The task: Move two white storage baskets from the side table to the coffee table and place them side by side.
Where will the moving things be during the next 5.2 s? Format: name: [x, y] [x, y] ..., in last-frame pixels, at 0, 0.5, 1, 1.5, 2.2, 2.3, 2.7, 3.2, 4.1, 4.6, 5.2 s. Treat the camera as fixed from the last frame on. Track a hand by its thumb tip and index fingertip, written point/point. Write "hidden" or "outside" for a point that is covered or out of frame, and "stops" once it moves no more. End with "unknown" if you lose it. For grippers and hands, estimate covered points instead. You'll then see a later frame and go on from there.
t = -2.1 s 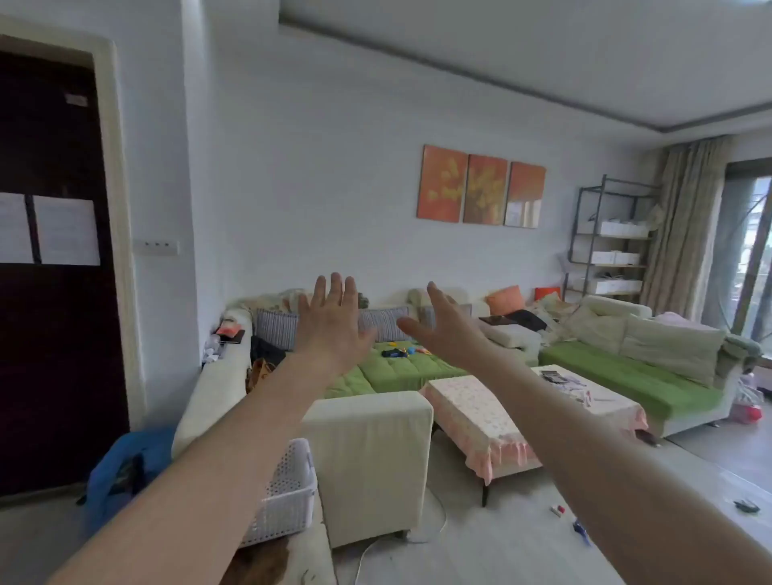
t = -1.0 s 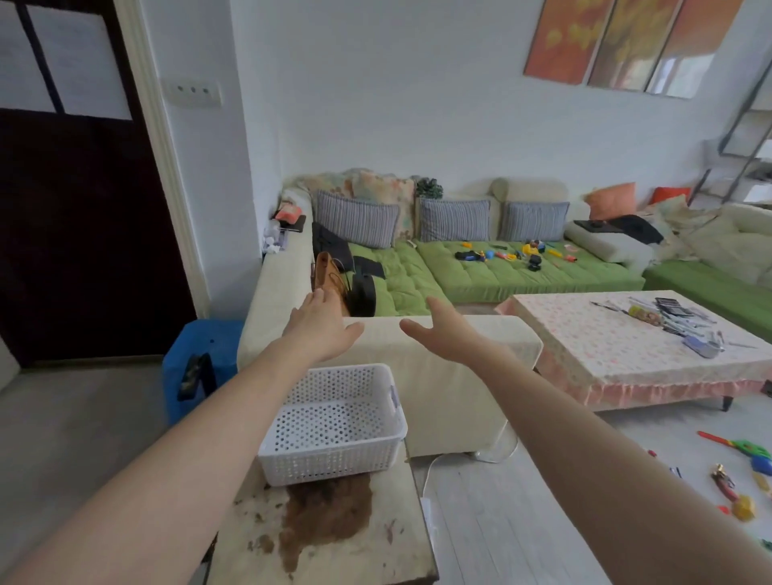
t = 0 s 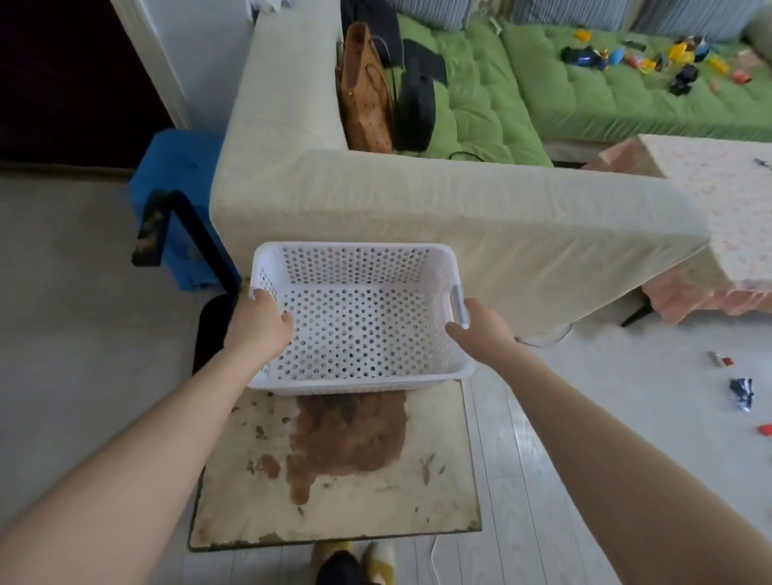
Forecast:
white basket with blue-gray handles: [356, 316] [355, 322] [384, 298] [592, 259] outside outside outside outside outside outside outside
white perforated basket with slot handles: [373, 388] [377, 383] [382, 378] [620, 386] outside outside outside outside outside outside outside
left hand: [288, 310]/[266, 306] [259, 327]/[249, 325] [270, 292]/[254, 281] [479, 168]/[455, 154] outside outside outside outside outside outside outside
right hand: [449, 321]/[465, 298] [464, 344]/[464, 339] [526, 320]/[521, 321] outside unknown

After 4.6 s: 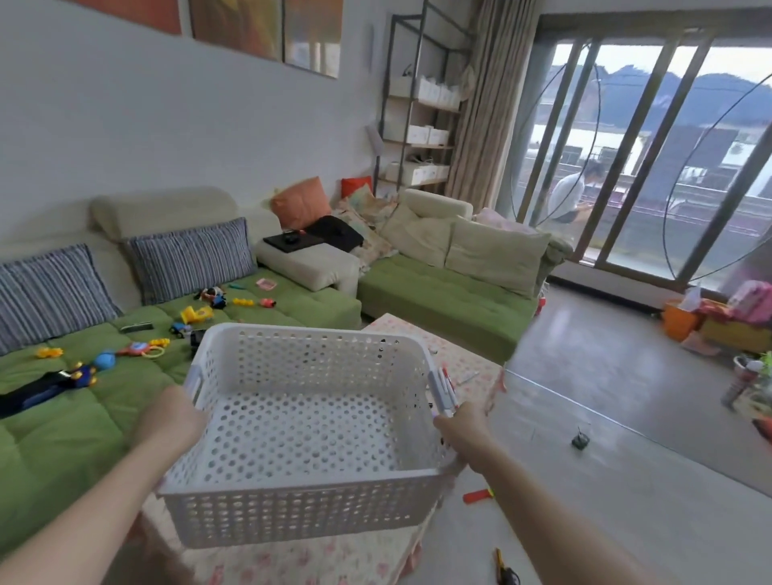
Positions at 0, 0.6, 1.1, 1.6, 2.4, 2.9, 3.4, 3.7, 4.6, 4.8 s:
white basket with blue-gray handles: [311, 428] [295, 440] [294, 492] [297, 510] [292, 503] [303, 507] [295, 517] [291, 538] [295, 543] [299, 543]
white perforated basket with slot handles: [308, 513] [288, 551] hidden hidden hidden hidden hidden hidden hidden hidden
left hand: [198, 409]/[186, 418] [208, 428]/[204, 427] [216, 484]/[210, 477] [221, 503]/[215, 498] [254, 557]/[254, 552] [274, 565]/[275, 556] [238, 578]/[241, 570] outside/[214, 583] outside/[213, 576] outside/[217, 574]
right hand: [436, 417]/[442, 422] [395, 462]/[397, 466] [382, 520]/[379, 524] [378, 538]/[379, 543] [359, 483]/[359, 473] [354, 454]/[347, 446] [351, 466]/[351, 468] [355, 503]/[357, 504] [358, 501]/[360, 509] [354, 498]/[351, 498]

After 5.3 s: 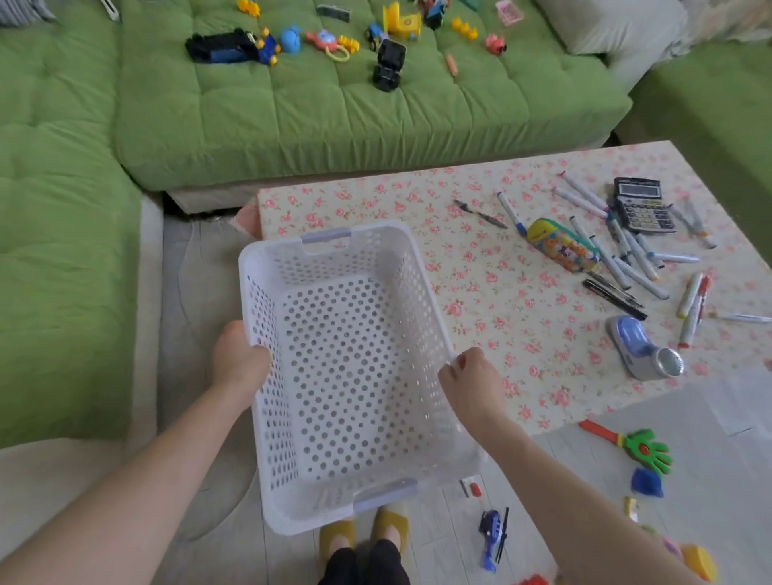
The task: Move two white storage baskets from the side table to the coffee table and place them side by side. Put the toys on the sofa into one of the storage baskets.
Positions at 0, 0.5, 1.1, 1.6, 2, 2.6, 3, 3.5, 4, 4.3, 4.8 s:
white basket with blue-gray handles: [353, 374] [436, 330] [550, 317] [514, 332] stops
white perforated basket with slot handles: hidden [285, 398] [285, 398] [285, 398] [285, 398] [285, 398] [285, 398] [370, 372] [363, 370] [327, 331] [158, 214]
left hand: [252, 347]/[263, 334] [297, 257]/[298, 233] [441, 283]/[424, 257] [432, 309]/[414, 291] [431, 320]/[416, 283] [412, 312]/[388, 287] [315, 367]/[294, 349] [273, 411]/[268, 384] [252, 393]/[259, 380] [191, 363]/[201, 348] outside
right hand: [451, 368]/[457, 373] [551, 313]/[557, 307] [634, 311]/[643, 303] [585, 326]/[587, 323] [576, 335]/[580, 333] [563, 316]/[561, 299] [456, 362]/[470, 375] [450, 370]/[455, 383] [441, 379]/[449, 386] [409, 332]/[424, 339] [165, 128]/[161, 120]

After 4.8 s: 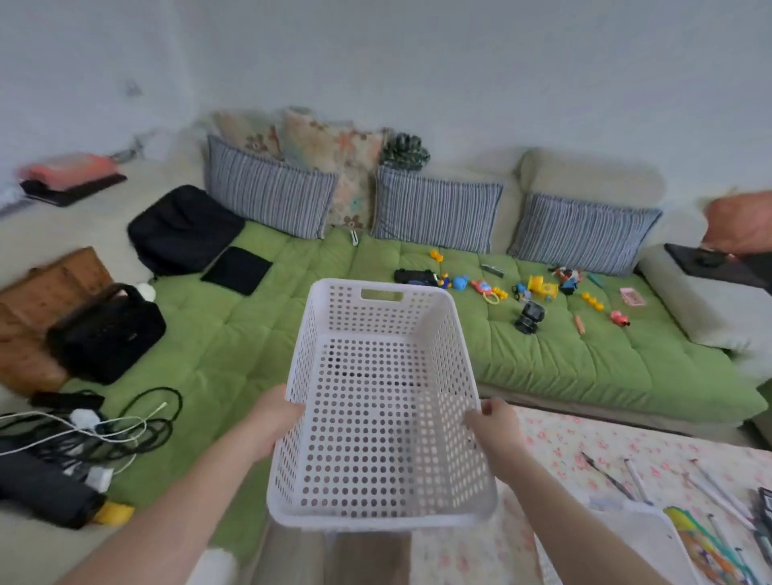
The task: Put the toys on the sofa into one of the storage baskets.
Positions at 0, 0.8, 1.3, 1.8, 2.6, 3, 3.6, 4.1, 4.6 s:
white perforated basket with slot handles: [380, 408] [347, 258] [369, 219] [374, 207] [387, 212] [388, 227] [386, 234] stops
white toy train carriage: [355, 236] [355, 236] [355, 236] [355, 236] [355, 236] [355, 236] [357, 229] [361, 225] [382, 188]
left hand: [309, 404]/[323, 401] [298, 242]/[310, 227] [325, 207]/[331, 201] [339, 197]/[341, 196] [359, 207]/[363, 204] [367, 214]/[367, 229] [358, 238]/[355, 243] [358, 236]/[356, 241] [377, 212]/[376, 210]
right hand: [471, 420]/[474, 419] [417, 264]/[418, 262] [421, 223]/[420, 223] [414, 210]/[416, 208] [420, 217]/[416, 219] [418, 233]/[414, 230] [414, 244]/[409, 235] stops

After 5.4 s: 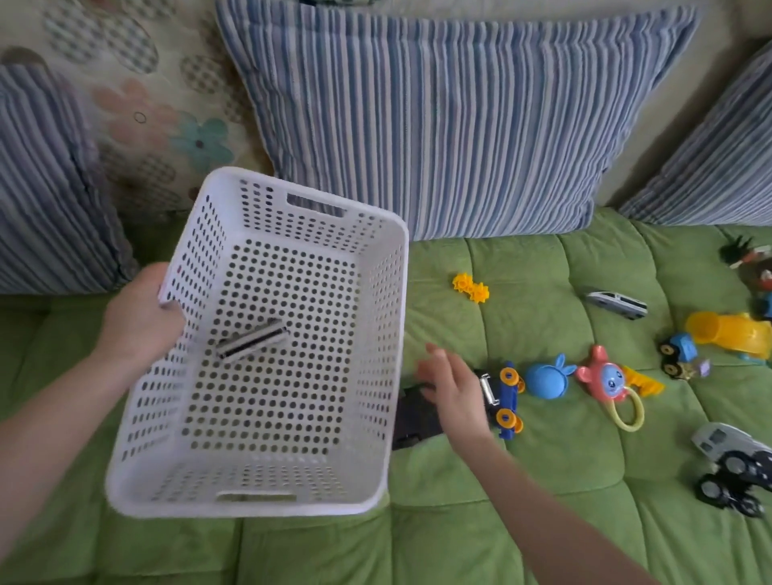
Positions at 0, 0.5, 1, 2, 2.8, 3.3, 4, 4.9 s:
white perforated basket with slot handles: [271, 350] [262, 355] [275, 372] [370, 397] [366, 405] [376, 410] [375, 403] [352, 353]
large blue and black toy car: [422, 413] [440, 406] [468, 359] [315, 420] [326, 435] [371, 391] stops
small blue toy car with orange wheels: [508, 399] [508, 399] [508, 399] [508, 399] [508, 399] [508, 399] [493, 361] [438, 382]
left hand: [172, 298]/[187, 271] [170, 304]/[187, 273] [177, 314]/[185, 276] [265, 359]/[261, 322] [264, 370]/[256, 331] [279, 365]/[269, 322] [285, 363]/[279, 317] [254, 348]/[242, 315]
right hand: [431, 353]/[417, 346] [435, 426]/[411, 366] [444, 381]/[491, 328] [331, 390]/[301, 403] [343, 420]/[350, 394] [514, 351]/[502, 356] [499, 367]/[503, 361] [471, 296]/[465, 291]

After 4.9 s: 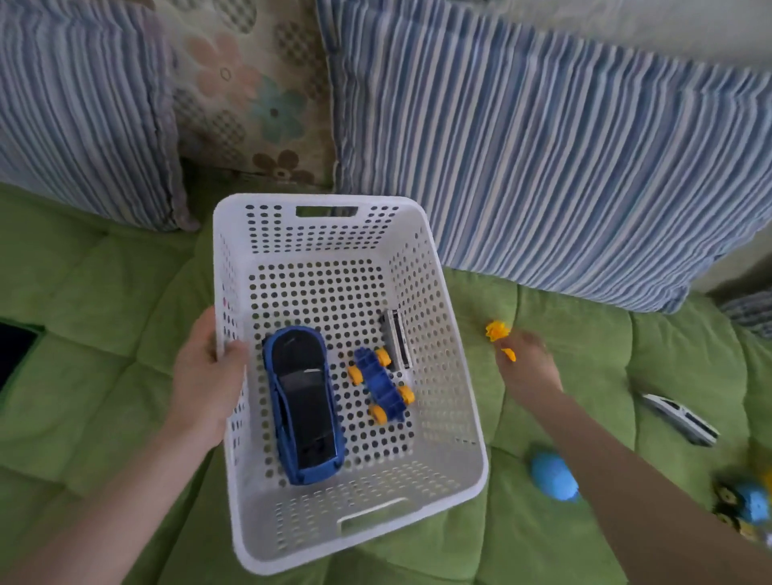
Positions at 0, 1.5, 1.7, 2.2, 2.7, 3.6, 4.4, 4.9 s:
white perforated basket with slot handles: [341, 376] [428, 448] [476, 426] [473, 405] [488, 411] [564, 412] [551, 419] [538, 405]
yellow knobbly toy: [501, 338] [457, 366] stops
light blue toy cup with ears: [555, 475] [555, 475] [555, 475] [563, 476] [518, 478] [673, 530] stops
pink rattle with yellow ring: [637, 510] [637, 510] [637, 510] [637, 510] [637, 510] [645, 495] [541, 447] [541, 447]
yellow ridged toy: [681, 522] [681, 522] [681, 522] [681, 522] [681, 522] [681, 522] [681, 522] [670, 506]
left hand: [242, 339]/[244, 300] [344, 365]/[344, 312] [402, 344]/[415, 295] [410, 340]/[431, 297] [428, 342]/[446, 294] [519, 351]/[536, 299] [501, 360]/[502, 319] [494, 358]/[496, 321]
right hand: [502, 352]/[497, 342] [521, 430]/[509, 408] [605, 447]/[600, 425] [549, 483]/[567, 447] [482, 476]/[512, 425] [639, 538]/[636, 539] [646, 483]/[626, 464] [668, 518]/[683, 482]

